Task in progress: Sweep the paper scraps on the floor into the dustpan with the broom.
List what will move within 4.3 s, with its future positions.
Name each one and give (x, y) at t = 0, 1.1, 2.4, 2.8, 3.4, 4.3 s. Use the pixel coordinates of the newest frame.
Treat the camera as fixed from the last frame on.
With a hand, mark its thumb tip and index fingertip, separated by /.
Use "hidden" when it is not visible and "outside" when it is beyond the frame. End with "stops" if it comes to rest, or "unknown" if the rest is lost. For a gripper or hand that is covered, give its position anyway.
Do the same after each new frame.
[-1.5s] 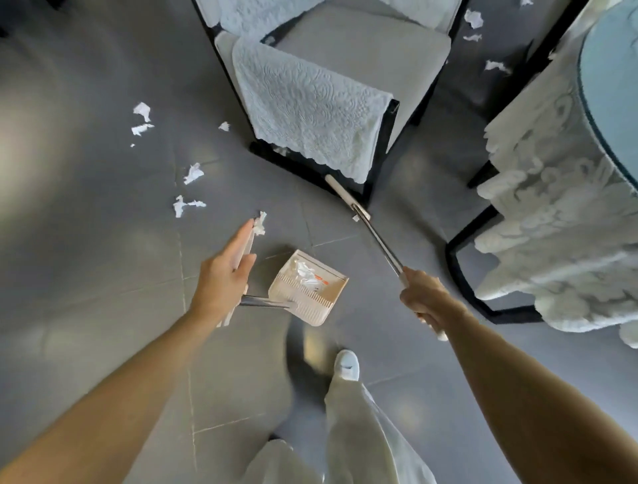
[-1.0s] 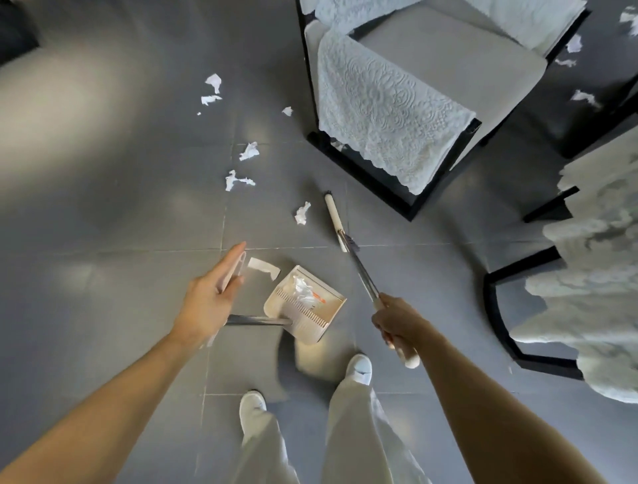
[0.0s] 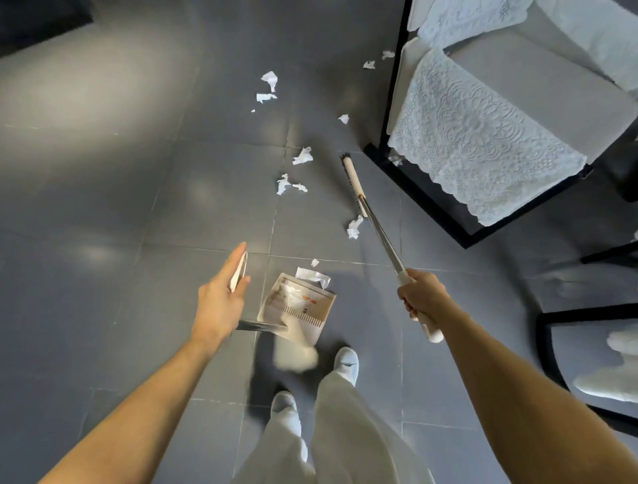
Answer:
broom with metal handle: (377, 228) (287, 240) (250, 107) (224, 104) (244, 126) (211, 15)
beige long-handled dustpan: (296, 309) (254, 260) (192, 92) (194, 92) (191, 104) (158, 27)
twisted white paper scrap: (287, 185) (287, 185) (276, 170) hidden hidden hidden
left hand: (245, 277)/(244, 244) (197, 233)/(191, 201) (176, 57)/(180, 35) (179, 50)/(183, 28) (179, 60)/(190, 38) outside
right hand: (406, 295)/(396, 284) (336, 309)/(320, 286) (263, 143)/(261, 141) (247, 139)/(253, 130) (227, 163)/(243, 161) (211, 53)/(221, 51)

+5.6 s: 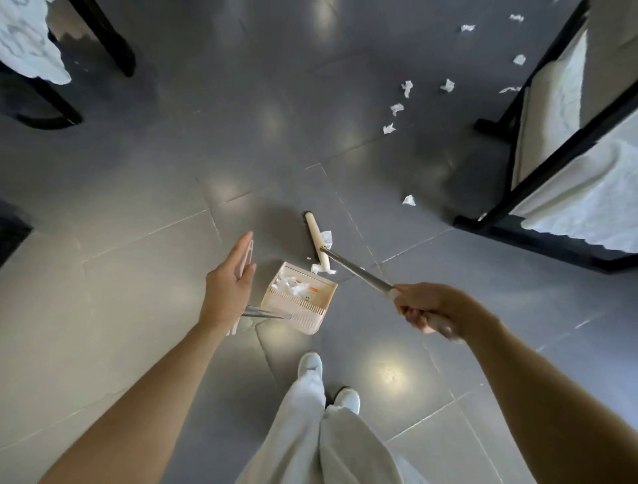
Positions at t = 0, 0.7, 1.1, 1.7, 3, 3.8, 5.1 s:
broom with metal handle: (355, 269) (354, 274) (339, 303) (395, 315) (495, 170) (507, 126) (498, 78)
beige long-handled dustpan: (298, 297) (301, 315) (297, 310) (324, 323) (428, 173) (438, 125) (447, 63)
large white paper scrap: (326, 239) (327, 272) (295, 303) hidden hidden hidden hidden
narrow white paper scrap: (321, 268) (360, 285) (360, 285) (360, 285) hidden hidden hidden
left hand: (252, 266)/(249, 234) (255, 270)/(252, 239) (255, 258)/(254, 227) (292, 280)/(305, 247) (403, 125)/(413, 98) (430, 78)/(442, 56) (426, 32)/(440, 6)
right hand: (401, 308)/(389, 303) (388, 332)/(379, 311) (409, 370)/(380, 333) (425, 402)/(416, 359) (509, 225)/(501, 208) (516, 170)/(511, 160) (508, 128)/(506, 118)

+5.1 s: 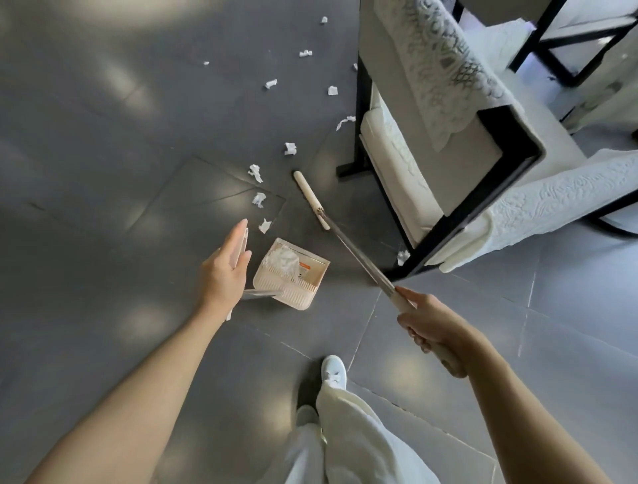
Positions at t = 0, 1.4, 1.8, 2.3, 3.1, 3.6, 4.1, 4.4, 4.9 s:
broom with metal handle: (354, 250) (333, 244) (370, 256) (345, 239) (230, 182) (232, 142) (227, 169) (210, 152) (211, 180)
beige long-handled dustpan: (291, 273) (256, 235) (289, 236) (279, 245) (159, 205) (163, 179) (190, 170) (181, 180) (152, 195)
crumpled white paper scrap: (258, 200) (258, 200) (258, 200) (258, 200) (258, 200) (258, 200) (207, 170) (195, 184) (195, 184)
white paper wad: (403, 257) (403, 257) (403, 257) (403, 257) (403, 257) (403, 257) (234, 176) (223, 188) (223, 188)
left hand: (244, 254)/(241, 221) (241, 199)/(253, 169) (277, 198)/(290, 167) (257, 201)/(267, 168) (119, 177)/(119, 148) (128, 157)/(128, 131) (148, 141)/(144, 120) (139, 153)/(133, 128) (105, 167)/(101, 144)
right hand: (405, 321)/(389, 288) (330, 309)/(346, 284) (359, 305)/(362, 293) (352, 293)/(351, 271) (241, 222)/(236, 219) (252, 182)/(249, 182) (250, 190)/(250, 201) (244, 180)/(236, 182) (229, 205)/(229, 209)

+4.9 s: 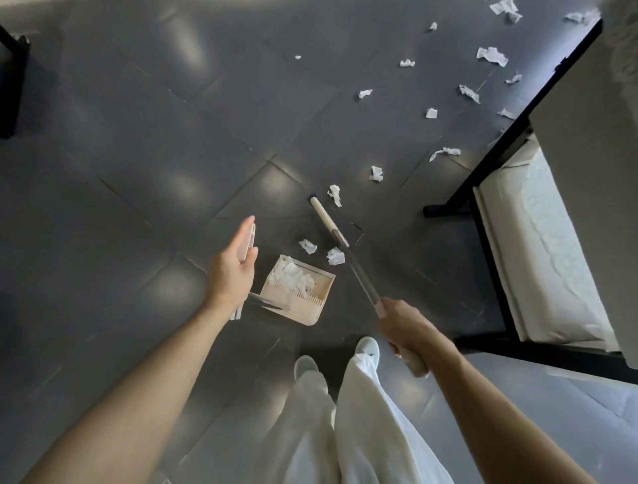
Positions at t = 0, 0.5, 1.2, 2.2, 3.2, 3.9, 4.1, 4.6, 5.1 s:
broom with metal handle: (359, 273) (330, 268) (384, 141) (334, 124) (432, 60) (489, 70) (482, 53) (450, 12) outside
beige long-handled dustpan: (297, 289) (284, 275) (310, 160) (300, 101) (371, 25) outside outside outside outside
white paper wad: (336, 256) (289, 268) hidden hidden hidden hidden hidden hidden hidden
left hand: (251, 249)/(250, 217) (239, 233)/(237, 203) (272, 129)/(275, 99) (297, 61)/(307, 34) outside outside outside outside outside
right hand: (382, 317)/(377, 317) (379, 316)/(368, 307) (398, 193)/(394, 189) (361, 160)/(352, 164) (418, 108)/(416, 103) (479, 89)/(485, 95) (470, 71)/(475, 79) (456, 31)/(457, 37) (426, 11)/(422, 11)

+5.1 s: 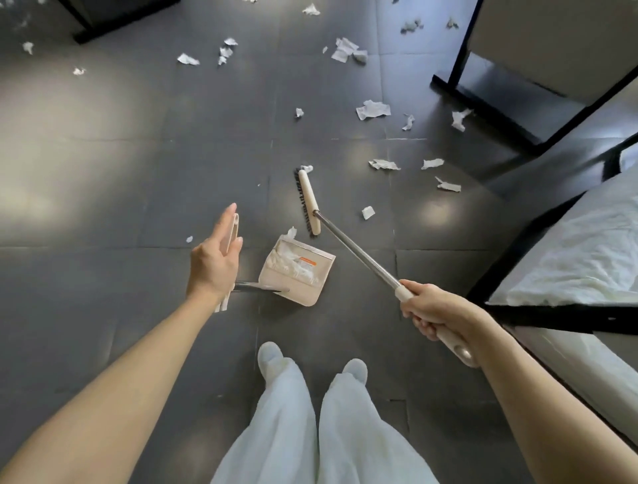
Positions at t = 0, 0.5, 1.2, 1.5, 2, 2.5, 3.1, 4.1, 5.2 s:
broom with metal handle: (357, 250) (257, 236) (227, 214) (210, 251) (194, 191) (162, 167) (20, 227) (210, 87) (248, 79)
beige long-handled dustpan: (296, 270) (203, 243) (141, 236) (146, 236) (131, 223) (25, 210) outside (140, 97) (213, 65)
small white paper scrap: (290, 234) (290, 234) (290, 234) (199, 233) hidden hidden hidden hidden hidden
left hand: (237, 239)/(230, 204) (154, 203)/(145, 172) (124, 198)/(120, 164) (116, 194)/(108, 162) (59, 197)/(47, 167) outside outside (109, 73)/(112, 45) (210, 32)/(224, 11)
right hand: (412, 312)/(390, 289) (286, 285)/(281, 276) (254, 263)/(259, 241) (234, 289)/(237, 277) (234, 229)/(227, 222) (182, 199)/(187, 197) (41, 253)/(48, 253) (212, 132)/(213, 129) (233, 115)/(257, 111)

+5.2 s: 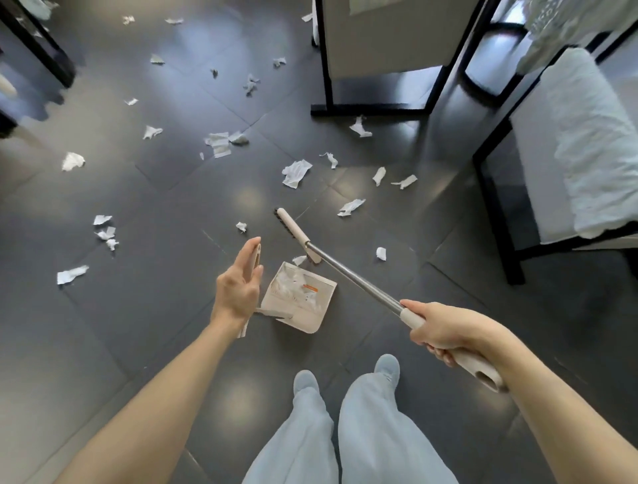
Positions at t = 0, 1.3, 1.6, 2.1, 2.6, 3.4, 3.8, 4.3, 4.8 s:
broom with metal handle: (355, 279) (342, 216) (314, 204) (305, 239) (274, 229) outside outside outside outside
beige long-handled dustpan: (298, 296) (303, 266) (280, 239) (273, 236) (224, 237) outside outside outside outside
left hand: (260, 269)/(259, 238) (250, 245)/(242, 219) (236, 212)/(224, 187) (227, 221)/(214, 197) (161, 262)/(127, 238) outside outside unknown
right hand: (420, 334)/(394, 300) (385, 255)/(374, 251) (355, 232)/(344, 224) (360, 269)/(340, 263) (347, 268)/(318, 254) outside outside outside outside

